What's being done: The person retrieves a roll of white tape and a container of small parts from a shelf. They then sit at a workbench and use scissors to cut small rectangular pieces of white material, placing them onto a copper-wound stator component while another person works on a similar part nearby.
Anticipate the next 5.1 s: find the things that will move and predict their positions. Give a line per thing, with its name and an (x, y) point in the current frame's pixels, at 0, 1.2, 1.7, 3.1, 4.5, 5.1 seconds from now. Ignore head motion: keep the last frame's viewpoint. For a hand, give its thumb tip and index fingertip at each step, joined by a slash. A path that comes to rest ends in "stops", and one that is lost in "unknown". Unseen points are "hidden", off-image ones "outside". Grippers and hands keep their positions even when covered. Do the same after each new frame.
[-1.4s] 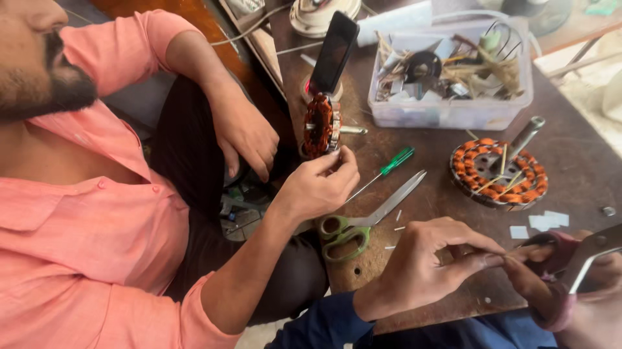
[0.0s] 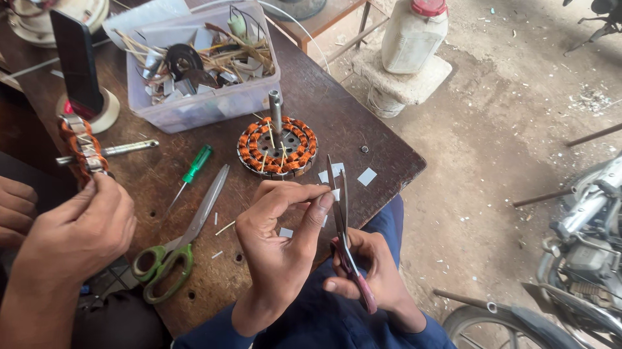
maroon-handled scissors: (343, 240) (388, 222) (437, 177) (351, 264) (355, 260) (360, 252)
small white paper piece: (335, 195) (327, 208) (283, 201) (283, 201) (283, 201) hidden
small white paper piece: (286, 233) (286, 233) (286, 233) (327, 217) (335, 219) (322, 210)
left hand: (328, 199)/(322, 189) (321, 211)/(318, 200) (277, 205)/(280, 188) (317, 224)/(314, 207) (327, 227)/(325, 209) (319, 218)/(307, 198)
right hand: (326, 288)/(338, 261) (358, 253)/(378, 241) (405, 204)/(423, 206) (339, 327)/(337, 283) (334, 312)/(351, 285) (347, 316)/(352, 275)

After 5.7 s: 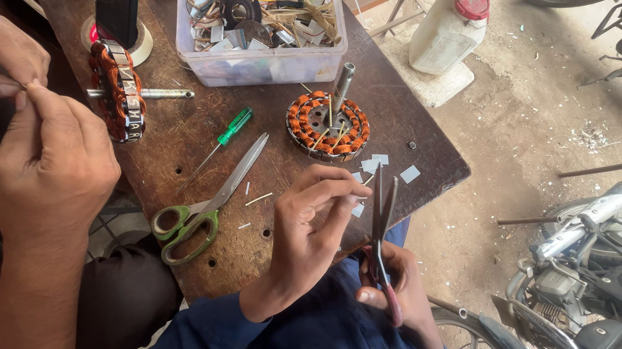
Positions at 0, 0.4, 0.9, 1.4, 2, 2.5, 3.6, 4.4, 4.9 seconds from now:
maroon-handled scissors: (378, 247) (377, 243) (371, 256) stops
right hand: (358, 298)/(366, 269) (355, 295)/(366, 269) (357, 315)/(350, 265) (356, 313)/(353, 265) (355, 310)/(359, 277) (355, 310)/(360, 278) (355, 308)/(360, 278) (358, 310)/(357, 276) (358, 313)/(352, 270)

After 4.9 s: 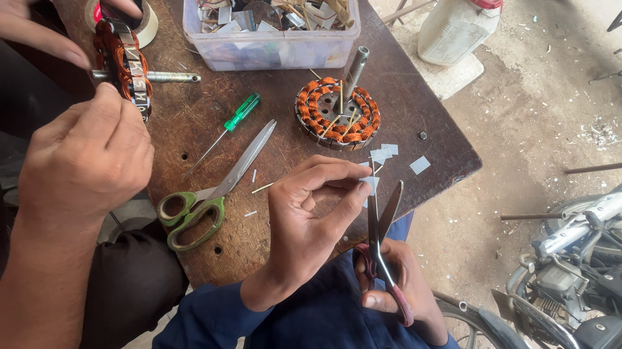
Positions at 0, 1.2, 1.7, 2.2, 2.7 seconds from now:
left hand: (365, 186)/(366, 172) (369, 197)/(369, 183) (359, 185)/(362, 173) (366, 188)/(356, 162) (363, 194)/(338, 153)
right hand: (365, 303)/(358, 260) (348, 293)/(362, 265) (364, 301)/(366, 265) stops

